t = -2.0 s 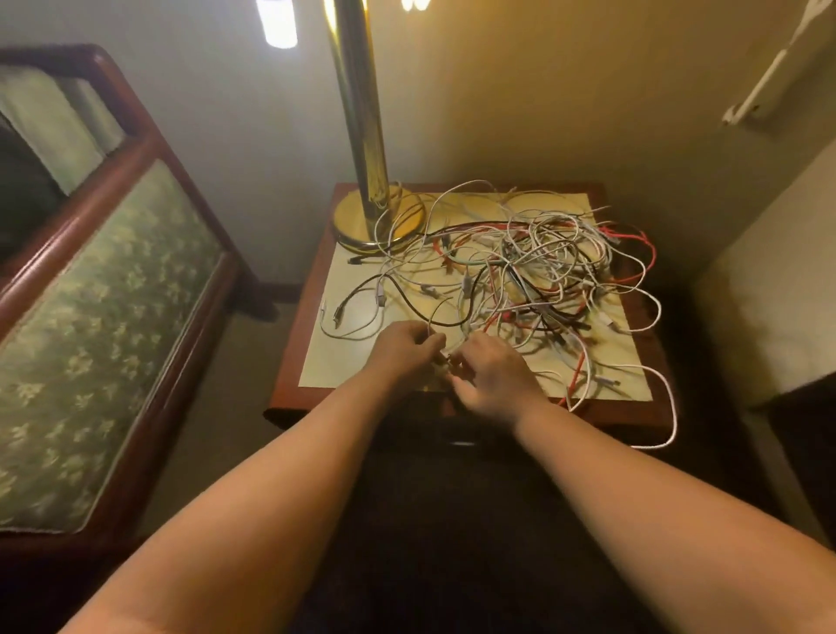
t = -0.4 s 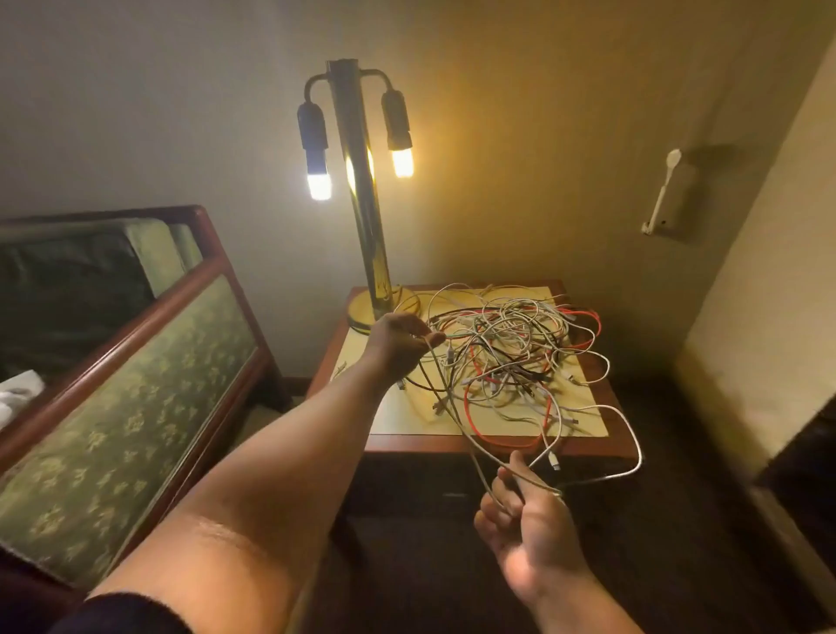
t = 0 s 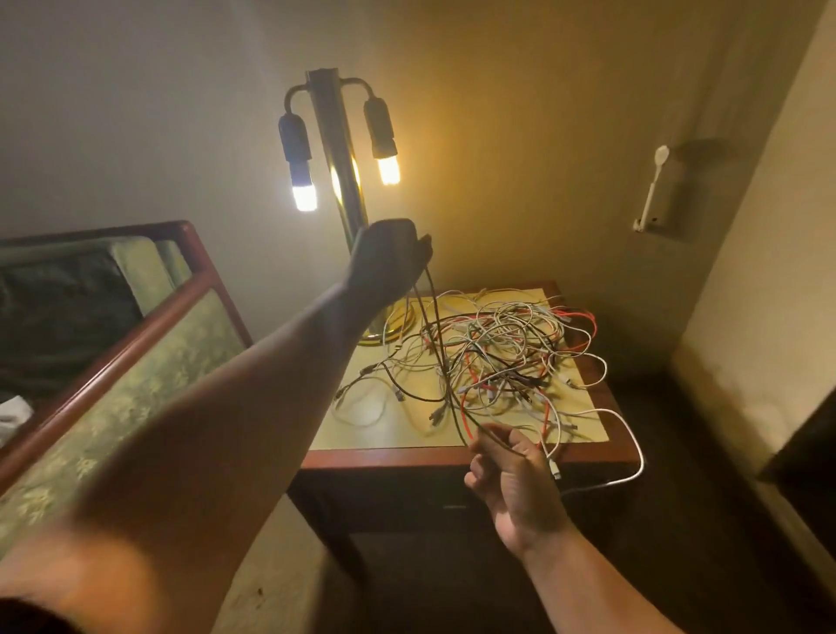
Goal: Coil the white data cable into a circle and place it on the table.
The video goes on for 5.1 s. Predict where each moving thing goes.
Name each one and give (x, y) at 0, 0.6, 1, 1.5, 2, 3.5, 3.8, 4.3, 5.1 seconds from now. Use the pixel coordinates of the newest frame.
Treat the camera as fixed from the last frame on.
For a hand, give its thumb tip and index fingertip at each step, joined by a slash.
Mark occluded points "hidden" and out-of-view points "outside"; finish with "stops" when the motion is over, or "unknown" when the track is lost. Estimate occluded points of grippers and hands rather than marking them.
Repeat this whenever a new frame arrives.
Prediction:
white data cable: (451, 386) (392, 551) outside outside outside outside outside outside outside
left hand: (424, 226)/(404, 251) (400, 420)/(383, 341) (405, 619)/(379, 539) outside (448, 617)/(453, 595) outside outside outside outside
right hand: (473, 434)/(472, 431) (494, 446)/(469, 411) (402, 559)/(390, 527) outside/(460, 631) outside (562, 616)/outside (527, 611)/outside outside outside

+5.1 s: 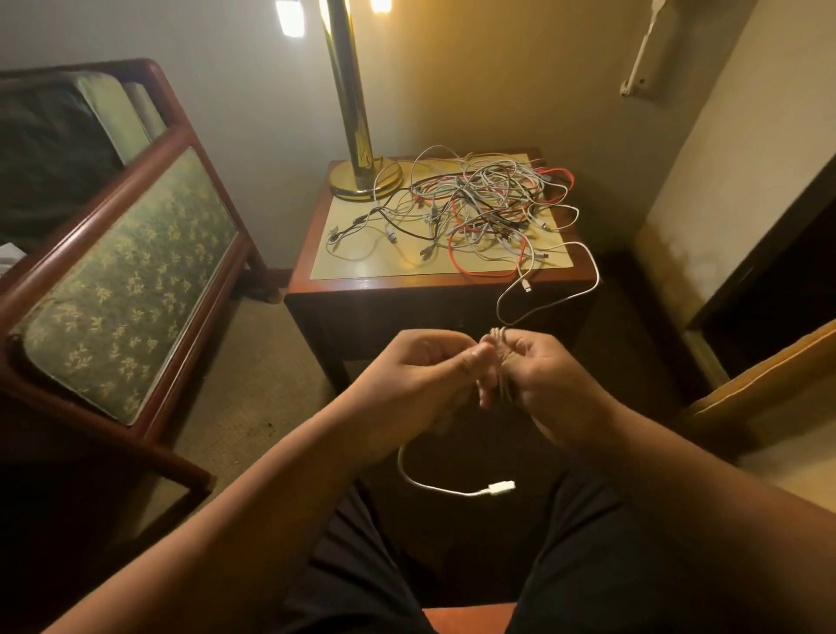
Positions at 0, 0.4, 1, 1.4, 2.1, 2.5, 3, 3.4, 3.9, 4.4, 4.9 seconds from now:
white data cable: (494, 373) (466, 363) (512, 354) (484, 378) (484, 358) (483, 377) (480, 378) (479, 396) (464, 398) (463, 395) (457, 394)
left hand: (490, 350)/(500, 384) (451, 332)/(465, 362) (502, 405)/(494, 417) (440, 321)/(445, 324) (447, 318)/(459, 329) (449, 360)/(456, 343) (484, 377)/(476, 356) (472, 377)/(493, 390) (452, 389)/(447, 373) (426, 376)/(431, 366) (444, 385)/(446, 381)
right hand: (483, 340)/(470, 372) (475, 331)/(465, 379) (499, 316)/(483, 344) (470, 340)/(458, 400) (491, 315)/(478, 350) (489, 329)/(482, 371) (491, 338)/(467, 365) (481, 358)/(481, 393) (473, 380)/(471, 399) (479, 392)/(477, 398) (465, 404)/(458, 401)

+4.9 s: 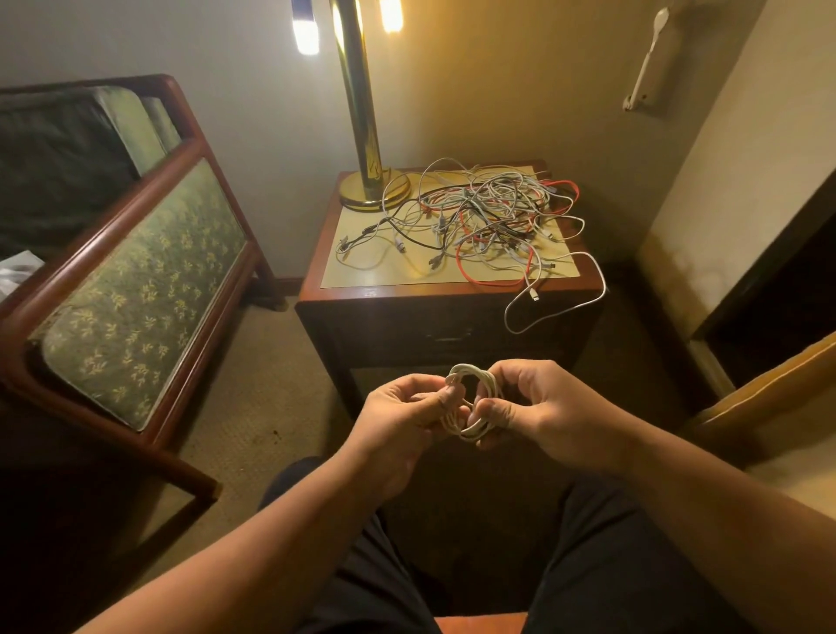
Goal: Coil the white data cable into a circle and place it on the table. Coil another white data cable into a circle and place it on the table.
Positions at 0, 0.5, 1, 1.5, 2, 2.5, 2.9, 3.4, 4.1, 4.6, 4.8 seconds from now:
white data cable: (470, 400) (464, 381) (475, 381) (501, 395) (501, 390) (517, 379) (477, 383) (462, 376) (448, 367) (364, 285) (351, 272)
left hand: (458, 391)/(459, 387) (466, 398)/(468, 356) (461, 388)/(479, 356) (459, 400)/(462, 349) (453, 384)/(455, 369) (443, 366)/(447, 359) (446, 387)/(450, 375) (442, 369)/(458, 371) (420, 365)/(431, 365) (346, 291)/(354, 292) (332, 276)/(341, 277)
right hand: (479, 409)/(472, 407) (483, 374)/(479, 382) (492, 386)/(493, 383) (504, 396)/(492, 407) (513, 407)/(466, 371) (531, 396)/(477, 361) (486, 373)/(484, 403) (490, 363)/(481, 390) (481, 336)/(454, 359) (468, 276)/(481, 245) (461, 270)/(472, 240)

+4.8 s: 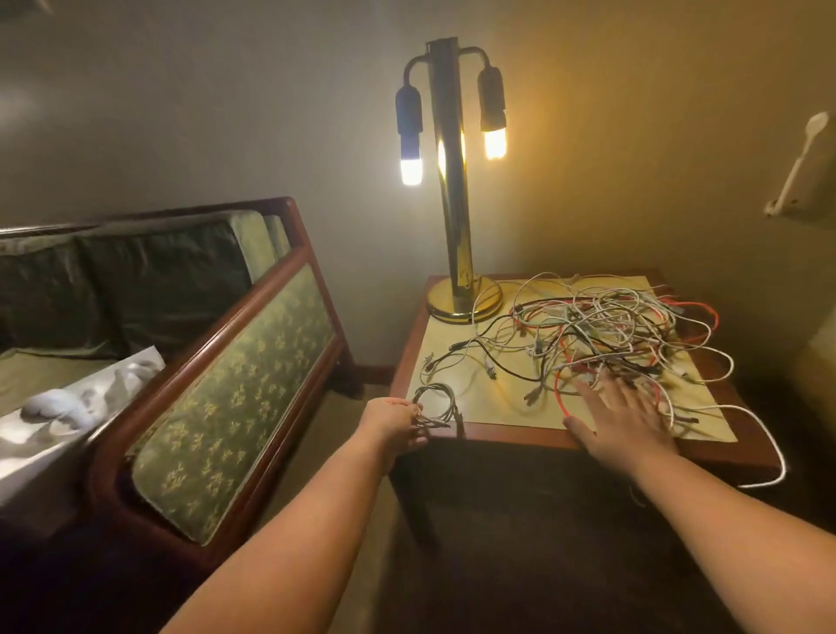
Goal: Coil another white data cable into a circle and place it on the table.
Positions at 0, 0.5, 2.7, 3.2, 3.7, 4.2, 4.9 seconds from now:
white data cable: hidden hidden (492, 367) (477, 378) (440, 407) outside outside
left hand: (414, 413)/(424, 413) (419, 376)/(418, 379) unknown
right hand: (567, 414)/(579, 374) (565, 409)/(578, 369) (548, 361)/(559, 342) (513, 371)/(489, 349) (547, 273)/(546, 283) (574, 529)/(595, 599) outside

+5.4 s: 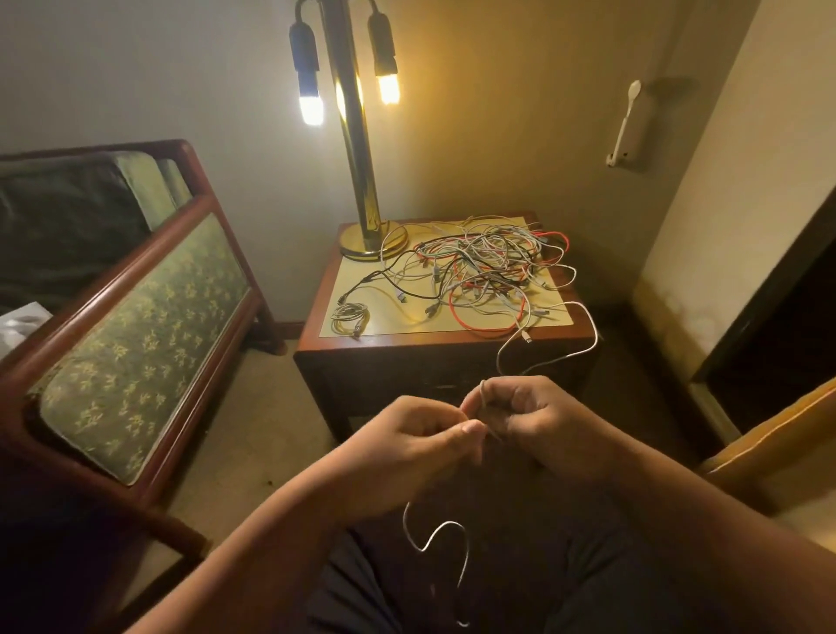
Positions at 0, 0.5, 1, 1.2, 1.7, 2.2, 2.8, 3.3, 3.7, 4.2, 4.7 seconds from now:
white data cable: (464, 451) (440, 456) (490, 418) (458, 439) (478, 410) (474, 435) (514, 397) (475, 439) (480, 432) (478, 446) (466, 435)
left hand: (485, 424)/(483, 463) (441, 381)/(452, 422) (491, 424)/(493, 470) (448, 382)/(452, 423) (484, 436)/(489, 480) (471, 400)/(481, 434) (492, 463)/(506, 484) (445, 408)/(458, 407) (442, 401)/(457, 402) (447, 414)/(451, 409) (451, 416)/(454, 409)
right hand: (480, 415)/(461, 422) (452, 425)/(431, 436) (492, 381)/(471, 388) (460, 417)/(443, 437) (492, 358)/(475, 367) (466, 401)/(451, 431) (523, 347)/(504, 355) (470, 403)/(444, 439) (475, 406)/(450, 425) (477, 414)/(478, 445) (473, 403)/(476, 437)

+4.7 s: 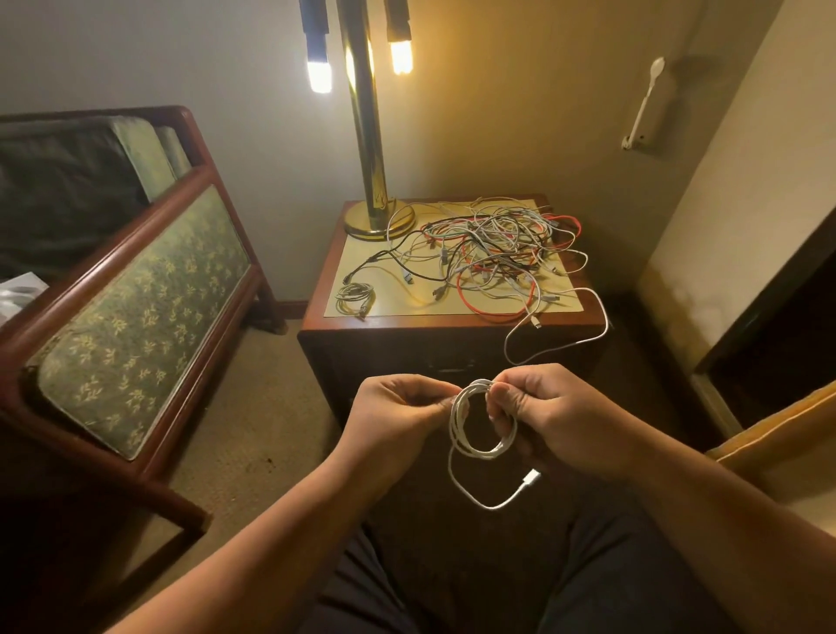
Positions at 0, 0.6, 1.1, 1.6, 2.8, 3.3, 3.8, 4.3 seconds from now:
white data cable: (482, 420) (485, 433) (471, 422) (482, 419) (480, 411) (473, 411) (468, 393) (480, 389)
left hand: (467, 400)/(469, 393) (488, 426)/(492, 407) (465, 411)/(460, 359) (474, 438)/(469, 379) (436, 387)/(438, 412) (444, 394)/(443, 387) (460, 385)/(458, 385) (466, 398)/(462, 362)
right hand: (490, 388)/(491, 422) (487, 417)/(486, 427) (482, 397)/(484, 422) (488, 392)/(484, 413) (499, 410)/(495, 418) (489, 412)/(482, 423) (486, 401)/(473, 405) (493, 393)/(485, 399)

